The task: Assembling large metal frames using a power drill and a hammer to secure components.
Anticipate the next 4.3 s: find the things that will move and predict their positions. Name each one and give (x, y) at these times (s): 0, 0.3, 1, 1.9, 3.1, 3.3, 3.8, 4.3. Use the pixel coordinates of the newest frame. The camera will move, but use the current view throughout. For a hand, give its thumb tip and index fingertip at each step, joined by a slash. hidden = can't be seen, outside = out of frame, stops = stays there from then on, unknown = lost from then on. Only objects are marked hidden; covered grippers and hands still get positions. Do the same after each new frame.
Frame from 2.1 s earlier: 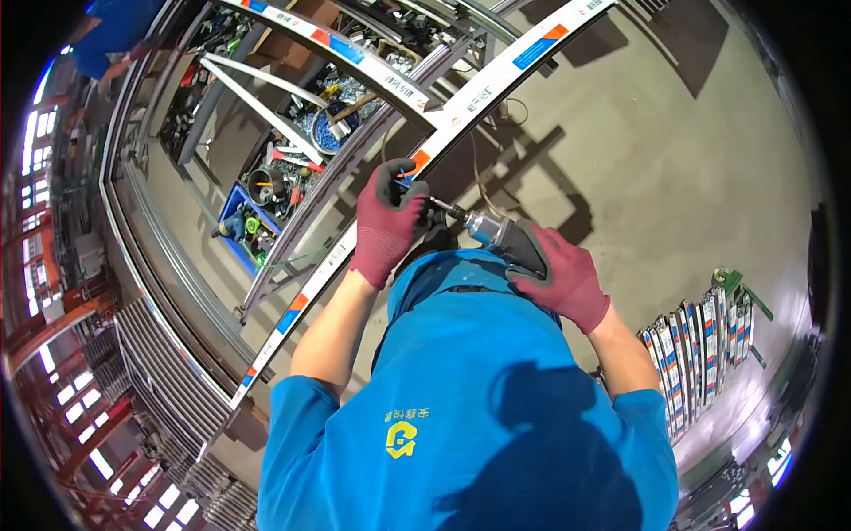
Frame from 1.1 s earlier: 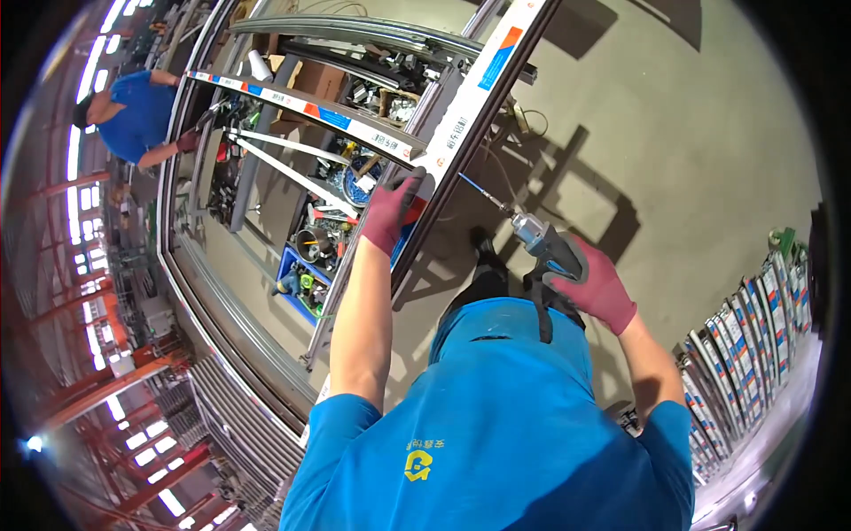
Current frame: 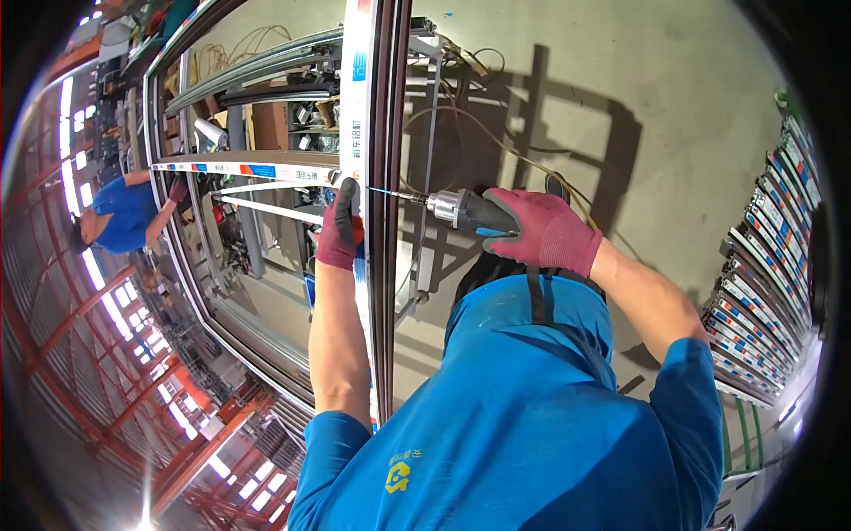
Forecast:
power drill: (473, 212) (470, 215) (461, 213) (471, 201) (494, 233) (491, 228) (519, 180) (515, 191)
left hand: (344, 184)/(356, 180) (349, 189)/(358, 186) (352, 186)/(362, 182) (331, 195)/(349, 183) (407, 213)/(396, 197) (406, 201)/(409, 183) (447, 201)/(434, 168) (374, 169)/(370, 160)
right hand: (495, 246)/(493, 198) (490, 250)/(487, 202) (483, 247)/(480, 195) (491, 241)/(489, 185) (516, 270)/(517, 214) (507, 264)/(502, 215) (533, 230)/(529, 178) (520, 235)/(527, 181)

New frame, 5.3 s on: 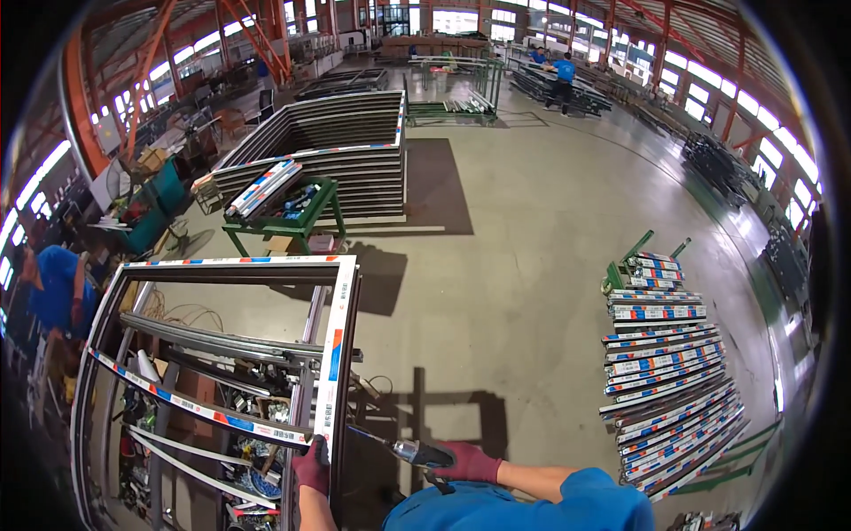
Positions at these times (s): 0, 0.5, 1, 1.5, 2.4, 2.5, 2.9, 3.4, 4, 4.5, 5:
power drill: (424, 455) (417, 448) (405, 451) (405, 447) (391, 441) (390, 441) (385, 445) (386, 444) (378, 484) (332, 500) outside
left hand: (318, 440)/(316, 438) (310, 432)/(311, 436) (307, 439)/(303, 443) (308, 441)/(303, 443) (310, 441)/(310, 443) (311, 440)/(311, 443) (312, 442)/(311, 443) (312, 440)/(311, 441) (303, 481)/(308, 484) (323, 496)/(337, 492) outside/(279, 529)
right hand: (433, 476)/(430, 450) (436, 465)/(426, 436) (420, 467)/(412, 443) (421, 465)/(412, 439) (410, 455)/(399, 428) (409, 455)/(398, 429) (403, 458)/(394, 432) (403, 460)/(393, 433) (396, 499)/(396, 483) (382, 505)/(377, 491) (318, 396)/(311, 389)

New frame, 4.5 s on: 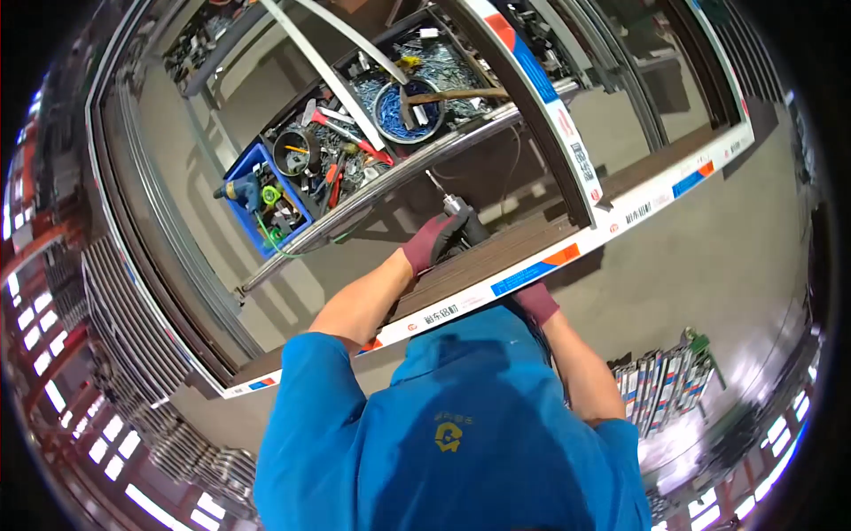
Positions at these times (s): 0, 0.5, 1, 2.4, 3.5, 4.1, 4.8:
power drill: (467, 223) (320, 160) (344, 154) stops
long gray metal strip: hidden hidden hidden outside outside (515, 27) outside
left hand: (465, 213)/(477, 218) (345, 183)/(344, 168) (425, 265)/(403, 233) (447, 305)/(432, 290) (441, 279)/(428, 266) (447, 262)/(429, 250) (539, 80)/(454, 66)
right hand: (497, 275)/(503, 251) (624, 165)/(624, 146) (630, 192)/(632, 182) (464, 47)/(473, 36) (539, 68)/(534, 46) (558, 108)/(552, 89) (539, 157)/(556, 97)

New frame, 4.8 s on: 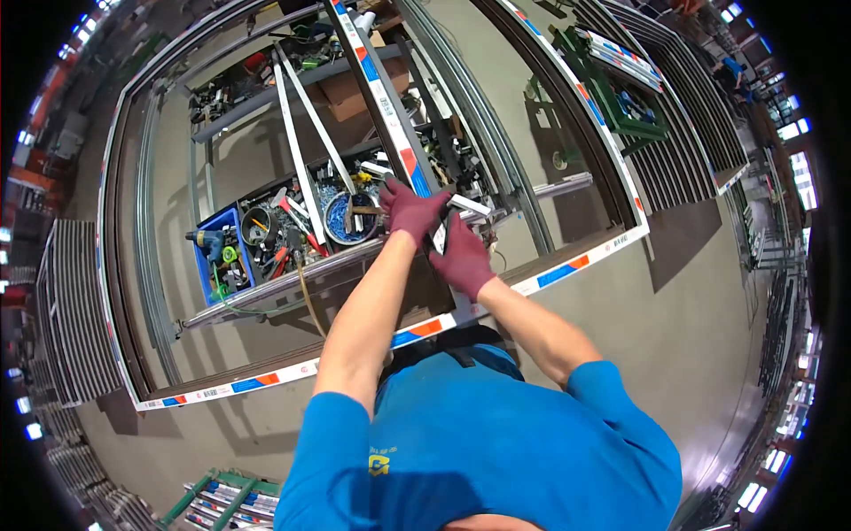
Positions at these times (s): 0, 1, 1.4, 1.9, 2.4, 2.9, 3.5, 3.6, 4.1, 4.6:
long gray metal strip: (406, 130) (400, 125) (400, 125) (401, 120) (393, 135) (390, 132) (423, 137) stops
long gray metal strip: (431, 106) (431, 106) (431, 106) (431, 106) (431, 106) (420, 125) (486, 113) (516, 115) (580, 135) (584, 137)
left hand: (444, 198)/(387, 182) (442, 216)/(405, 200) (439, 210)/(405, 189) (452, 202)/(415, 182) (444, 217)/(397, 199) (438, 222)/(400, 203) (521, 173)/(507, 170) (546, 159)/(534, 156) (591, 151)/(587, 155) (597, 153)/(588, 155)
right hand: (433, 257)/(454, 212) (395, 173)/(415, 138) (397, 172)/(415, 143) (392, 178)/(412, 138) (421, 127)/(423, 119) (421, 173)/(433, 168) (526, 250)/(541, 221) (573, 243)/(582, 217) (649, 223)/(644, 217) (638, 217)/(631, 206)

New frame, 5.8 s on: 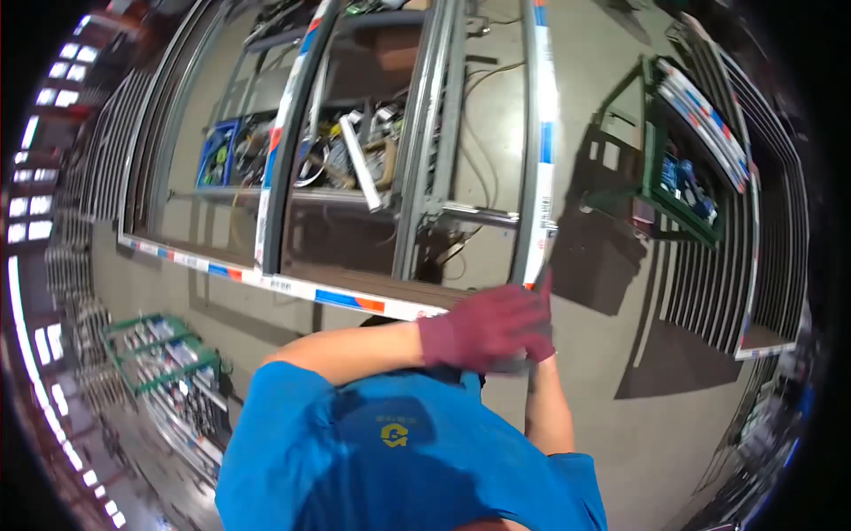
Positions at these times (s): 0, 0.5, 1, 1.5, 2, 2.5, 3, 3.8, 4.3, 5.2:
wooden-handled hammer: (328, 178) (328, 178) (307, 166) (318, 165) (422, 232) (676, 450) (777, 408) hidden hidden outside
small white aluminum profile block: hidden hidden hidden hidden (219, 264) (527, 411) (653, 301) (592, 53) outside (512, 26)
left hand: (518, 348)/(538, 321) (237, 209)/(235, 201) (307, 178)/(300, 178) (279, 168)/(281, 172) (223, 252)/(228, 231) (530, 412)/(540, 378) (665, 296)/(653, 278) (594, 44)/(580, 40) outside (510, 27)/(506, 32)
right hand: (519, 298)/(525, 270) (503, 269)/(529, 241) (339, 194)/(338, 175) (338, 191)/(346, 188) (457, 315)/(470, 290) (639, 439)/(648, 418) unknown

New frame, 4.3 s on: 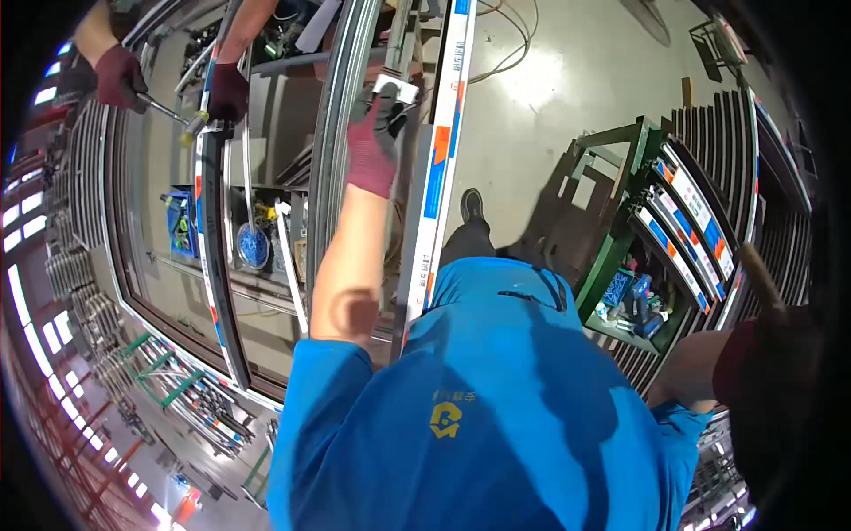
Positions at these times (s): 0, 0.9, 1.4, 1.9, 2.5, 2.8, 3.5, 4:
wooden-handled hammer: hidden (419, 52) (360, 78) (366, 93) (336, 95) (327, 90) (331, 82) (340, 69)
small white aluminum profile block: (396, 90) (433, 132) (432, 124) (440, 122) stops
left hand: (386, 97)/(388, 90) (425, 142)/(425, 139) (433, 130)/(433, 133) (434, 124)/(437, 134) (438, 128)/(438, 139) (443, 131)/(441, 138) stops

